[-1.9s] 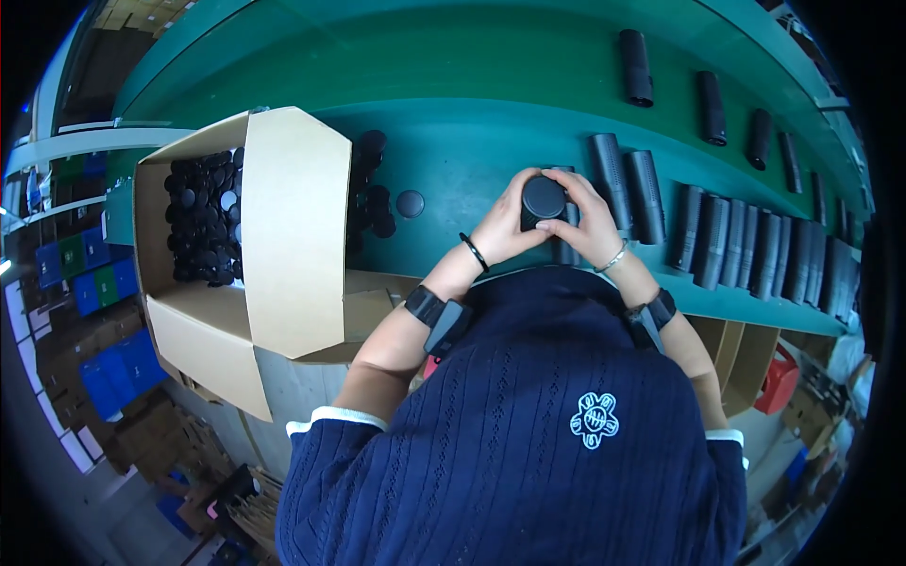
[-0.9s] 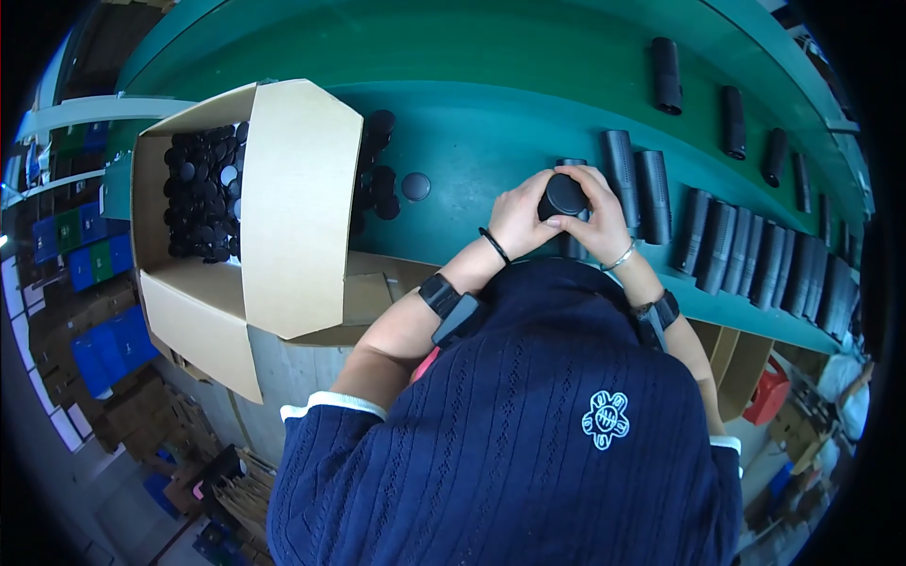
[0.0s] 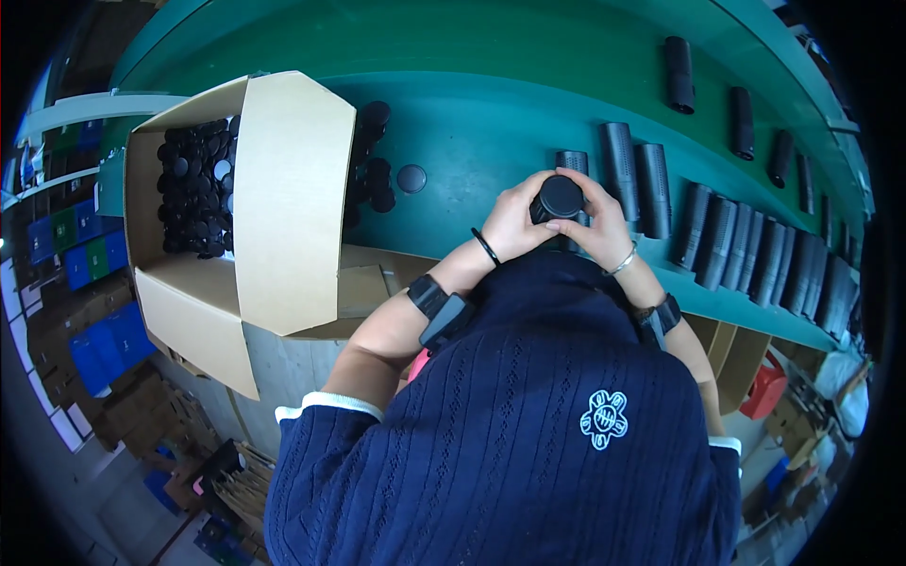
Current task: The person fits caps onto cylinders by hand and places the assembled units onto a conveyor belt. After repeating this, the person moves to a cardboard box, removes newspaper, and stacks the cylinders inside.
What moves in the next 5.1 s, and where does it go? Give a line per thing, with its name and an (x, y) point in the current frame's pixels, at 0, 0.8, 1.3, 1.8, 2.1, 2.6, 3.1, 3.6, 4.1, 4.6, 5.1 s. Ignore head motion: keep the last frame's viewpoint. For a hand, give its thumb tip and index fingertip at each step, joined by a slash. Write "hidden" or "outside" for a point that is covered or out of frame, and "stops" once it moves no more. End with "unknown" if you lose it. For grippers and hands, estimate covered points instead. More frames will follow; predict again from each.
black plastic cylinder: (556, 200) (556, 190) (531, 200) (533, 194) (533, 192) (543, 192) (539, 222) (544, 174) (549, 193) (545, 159) (550, 146)
left hand: (565, 226)/(559, 175) (554, 213)/(548, 170) (537, 226)/(532, 167) (541, 217)/(530, 163) (543, 215)/(527, 162) (555, 205)/(549, 165) (556, 231)/(554, 192) (552, 198)/(527, 143) (553, 209)/(544, 156) (539, 178)/(524, 135) (533, 174)/(532, 110)
right hand: (551, 229)/(561, 172) (547, 212)/(559, 166) (542, 227)/(538, 168) (534, 224)/(539, 160) (535, 211)/(541, 156) (566, 189)/(551, 165) (563, 210)/(554, 200) (554, 189)/(549, 144) (552, 216)/(555, 158) (533, 184)/(533, 126) (561, 183)/(561, 127)

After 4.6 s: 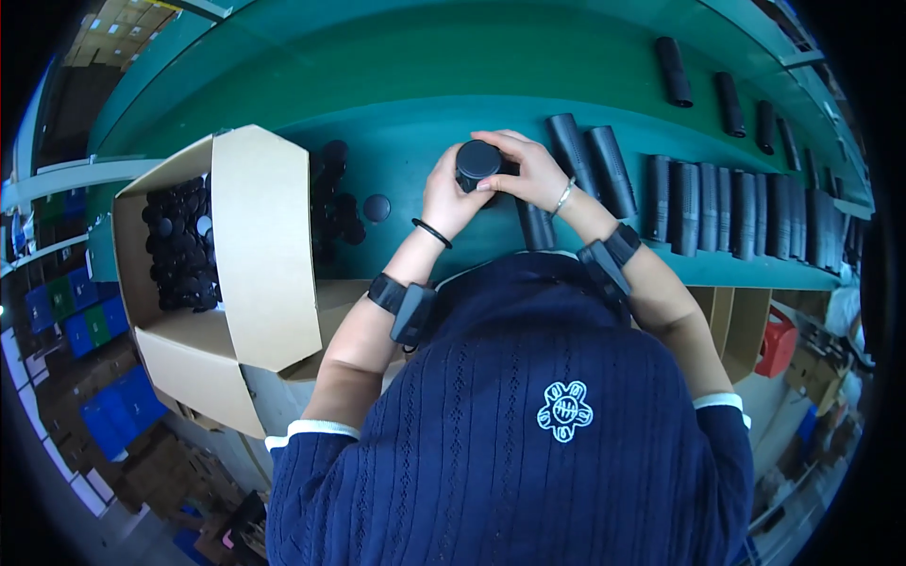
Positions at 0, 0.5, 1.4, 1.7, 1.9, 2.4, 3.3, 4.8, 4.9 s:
black plastic cylinder: (477, 164) (467, 148) (531, 105) (609, 57) (621, 40) (629, 26) stops
black plastic cylinder: (535, 221) (535, 221) (535, 221) (530, 201) (518, 164) (514, 159) (518, 129) (536, 22) (536, 22)
black plastic cylinder: (572, 153) (572, 153) (572, 153) (572, 153) (572, 153) (572, 153) (572, 153) (461, 153) (460, 164)
left hand: (492, 185)/(471, 147) (478, 181)/(468, 121) (486, 118)/(502, 102) (538, 176)/(499, 148) (532, 168)/(507, 128) (526, 176)/(516, 139) (457, 121)/(476, 121) (473, 159)/(464, 133) (443, 153)/(446, 128)
right hand: (484, 191)/(476, 137) (512, 185)/(500, 131) (577, 149)/(559, 108) (614, 88)/(633, 62) (620, 62)/(633, 51) (533, 152)/(530, 145) (548, 174)/(553, 116) (493, 159)/(481, 141) (494, 185)/(486, 134)

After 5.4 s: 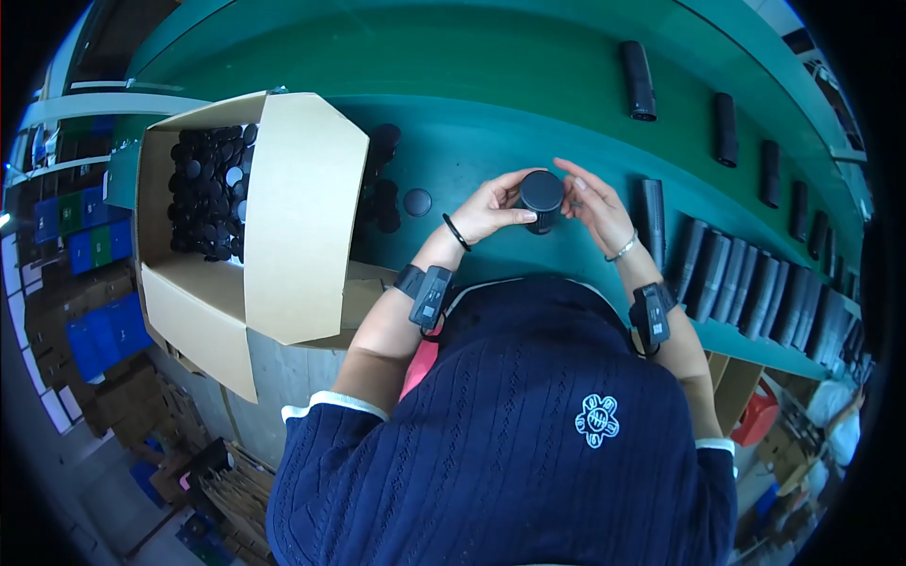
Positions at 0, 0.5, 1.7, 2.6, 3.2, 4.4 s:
black plastic cylinder: (541, 200) (541, 205) (605, 55) stops
black plastic cylinder: (650, 222) (650, 222) (589, 220) (560, 193) (550, 182) (557, 217)
left hand: (536, 219)/(541, 172) (549, 230)/(552, 187) (596, 211)/(594, 185) (571, 225)/(558, 161) (541, 155)/(580, 167) (574, 220)/(576, 194)
right hand: (575, 185)/(558, 165) (563, 213)/(551, 186) (592, 236)/(601, 194) (589, 193)/(579, 185) (639, 260)/(633, 251) (587, 204)/(580, 194)

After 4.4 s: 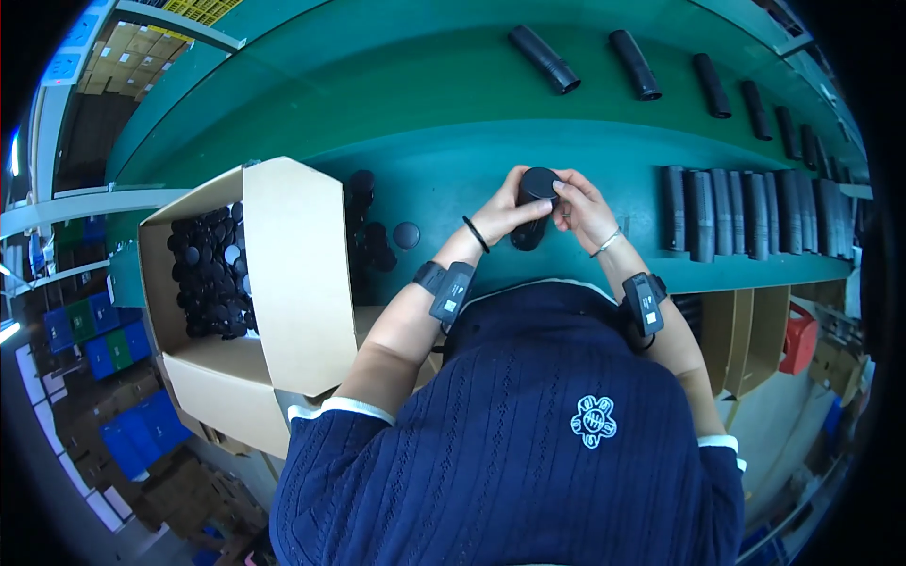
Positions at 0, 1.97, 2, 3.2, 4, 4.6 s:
black plastic cylinder: (534, 205) (679, 190) stops
bunch of black plastic cylinders: hidden (708, 314) (708, 314) (668, 292) (696, 295) (687, 285)
left hand: (548, 201)/(544, 178) (690, 317)/(687, 316) (689, 310)/(686, 311) (667, 284)/(658, 273) (700, 284)/(690, 283) (696, 269)/(690, 243)
right hand: (557, 183)/(548, 176) (668, 368)/(666, 366) (670, 363)/(668, 361) (657, 300)/(654, 292) (695, 304)/(688, 293) (690, 296)/(685, 308)

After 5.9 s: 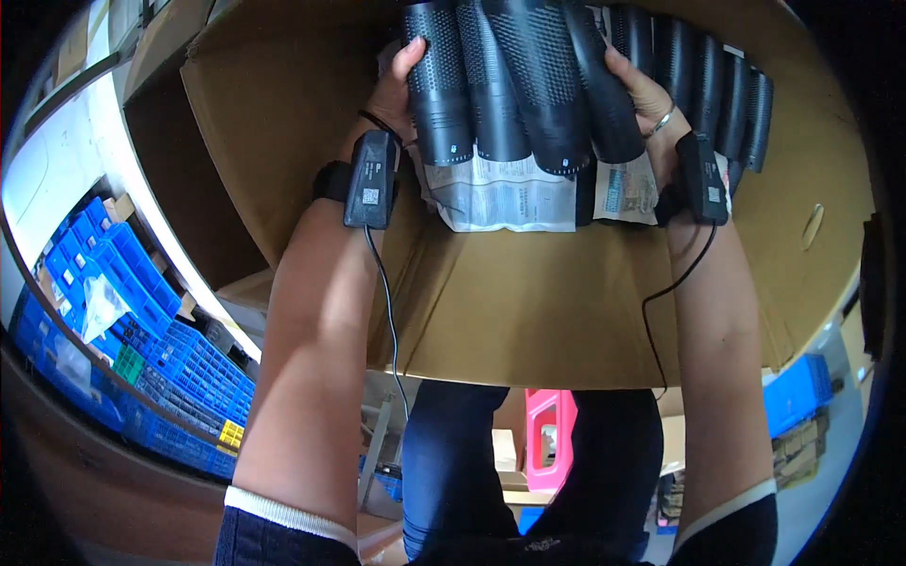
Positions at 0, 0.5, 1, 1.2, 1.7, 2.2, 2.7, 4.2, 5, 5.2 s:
bunch of black plastic cylinders: (510, 85) (505, 98) (531, 135) (526, 145) (600, 491) outside outside (325, 518) (322, 545) (322, 545)
black plastic cylinder: (544, 85) (549, 119) (589, 228) (589, 228) hidden hidden hidden hidden hidden hidden
black plastic cylinder: hidden hidden hidden hidden hidden hidden hidden (346, 546) outside outside
left hand: (419, 40)/(450, 47) (424, 60)/(461, 67) (430, 97)/(470, 95) (422, 108)/(471, 107) (500, 451)/(556, 426) outside outside/(351, 561) (336, 532)/(336, 518) (360, 560)/(349, 552) (354, 563)/(347, 553)
right hand: (614, 48)/(584, 56) (610, 59)/(574, 67) (638, 87)/(594, 91) (638, 97)/(596, 74) (729, 486)/(724, 335) outside outside (279, 511)/(257, 492) (347, 560)/(348, 555) (345, 559)/(345, 553)

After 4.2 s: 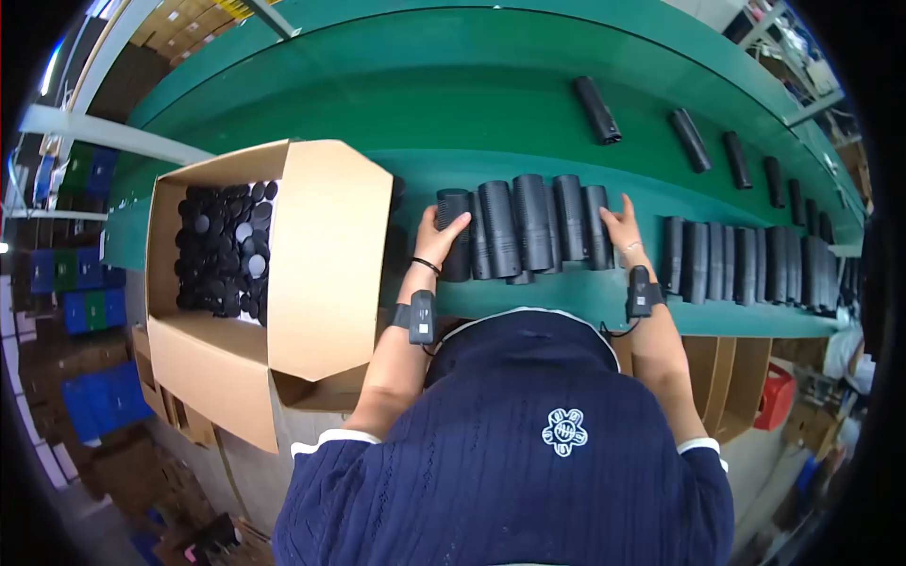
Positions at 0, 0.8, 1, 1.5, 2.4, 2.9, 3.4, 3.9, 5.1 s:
black plastic cylinder: (453, 235) (453, 267) (448, 255) (501, 223) (587, 108) (581, 125) stops
black plastic cylinder: hidden (418, 230) (418, 230) (418, 230) (418, 230) (418, 230) (418, 230) (487, 249) (503, 202)
cardboard box of black caps: (269, 272) (269, 272) (269, 272) (269, 272) (256, 278) (246, 265) stops
left hand: (466, 216)/(448, 206) (476, 277)/(455, 244) (468, 265)/(445, 235) (454, 202)/(479, 181) (339, 246)/(265, 242) (312, 243)/(261, 240) (455, 214)/(443, 201) (532, 224)/(509, 204) (467, 194)/(495, 176)
right hand: (600, 208)/(618, 196) (470, 249)/(457, 244) (464, 241)/(455, 235) (533, 252)/(521, 199) (589, 129)/(593, 106) (593, 150)/(590, 131) (596, 217)/(592, 211) (564, 221)/(559, 213) (540, 265)/(526, 202)

